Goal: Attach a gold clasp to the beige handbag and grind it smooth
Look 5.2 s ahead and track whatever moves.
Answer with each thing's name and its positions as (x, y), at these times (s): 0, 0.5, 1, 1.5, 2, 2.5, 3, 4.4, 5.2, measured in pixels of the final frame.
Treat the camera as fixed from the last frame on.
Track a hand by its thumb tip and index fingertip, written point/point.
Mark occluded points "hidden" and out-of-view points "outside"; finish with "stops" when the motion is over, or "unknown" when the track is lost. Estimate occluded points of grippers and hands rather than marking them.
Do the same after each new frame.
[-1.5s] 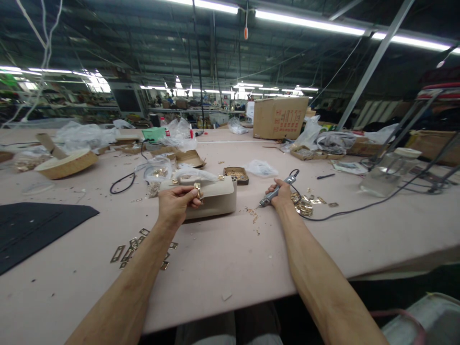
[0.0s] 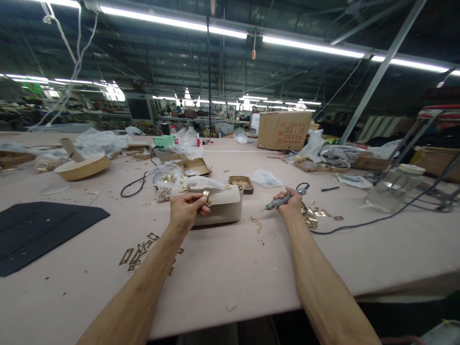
grey corded rotary tool: (285, 199) (283, 187) (243, 165) (228, 168) (220, 172) (204, 179) (216, 171) (284, 201) (282, 201)
beige handbag: (214, 206) (211, 206) (206, 211) (204, 211) (203, 211) (202, 211) (205, 212) (221, 205) (218, 206)
left hand: (210, 197)/(207, 196) (208, 197)/(206, 199) (204, 198)/(205, 203) (203, 199)/(204, 202) (202, 200)/(205, 204) (201, 200)/(201, 207) (203, 200)/(205, 205) (213, 196)/(212, 196) (211, 195)/(210, 195)
right hand: (285, 188)/(289, 194) (283, 176)/(286, 182) (224, 156)/(234, 163) (208, 163)/(220, 167) (196, 170)/(207, 172) (177, 183)/(191, 183) (183, 177)/(201, 178) (286, 186)/(287, 194) (285, 186)/(285, 193)

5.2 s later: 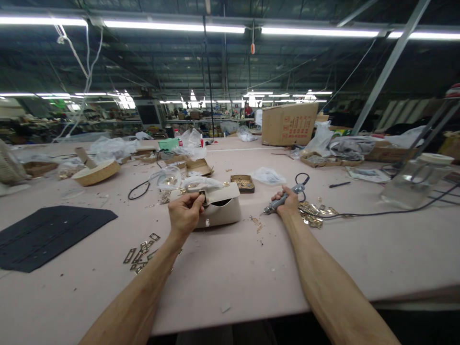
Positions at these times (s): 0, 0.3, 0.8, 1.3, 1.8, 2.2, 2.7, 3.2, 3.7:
grey corded rotary tool: (282, 199) (284, 199) (284, 199) (284, 194) (263, 177) (223, 175) (210, 181) (208, 182) (195, 187)
beige handbag: (213, 207) (214, 206) (214, 207) (209, 208) (204, 212) (200, 214) (199, 215) stops
gold clasp: (203, 198) (203, 197) (203, 198) (200, 199) (195, 199) stops
left hand: (204, 197)/(204, 197) (205, 196)/(205, 197) (205, 196)/(204, 197) (203, 196)/(203, 195) (197, 197)/(199, 199) (196, 198)/(198, 201) stops
right hand: (285, 183)/(286, 191) (284, 183)/(286, 191) (285, 183)/(286, 191) (285, 182)/(288, 188) (257, 167)/(264, 174) (204, 168)/(217, 170) (188, 175)/(202, 176) (186, 176)/(199, 179) (166, 194)/(185, 186)

